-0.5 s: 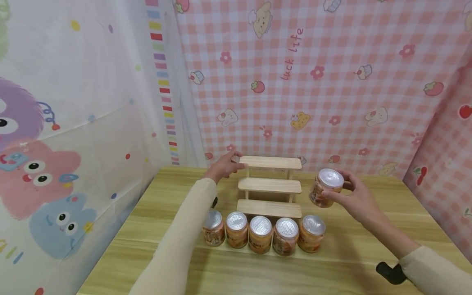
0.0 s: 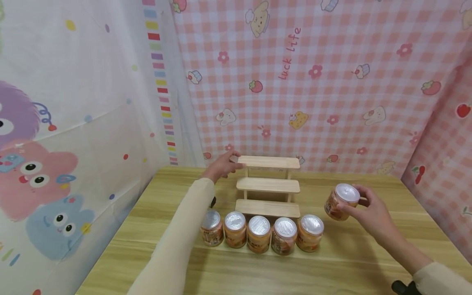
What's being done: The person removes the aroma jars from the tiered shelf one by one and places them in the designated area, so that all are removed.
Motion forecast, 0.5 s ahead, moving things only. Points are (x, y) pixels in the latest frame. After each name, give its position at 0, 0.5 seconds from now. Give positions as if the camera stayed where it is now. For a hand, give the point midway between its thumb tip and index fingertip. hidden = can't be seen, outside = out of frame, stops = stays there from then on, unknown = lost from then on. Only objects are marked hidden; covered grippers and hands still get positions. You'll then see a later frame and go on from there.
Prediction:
orange aroma jar with silver lid: (342, 202) (340, 217)
right hand: (338, 192) (335, 210)

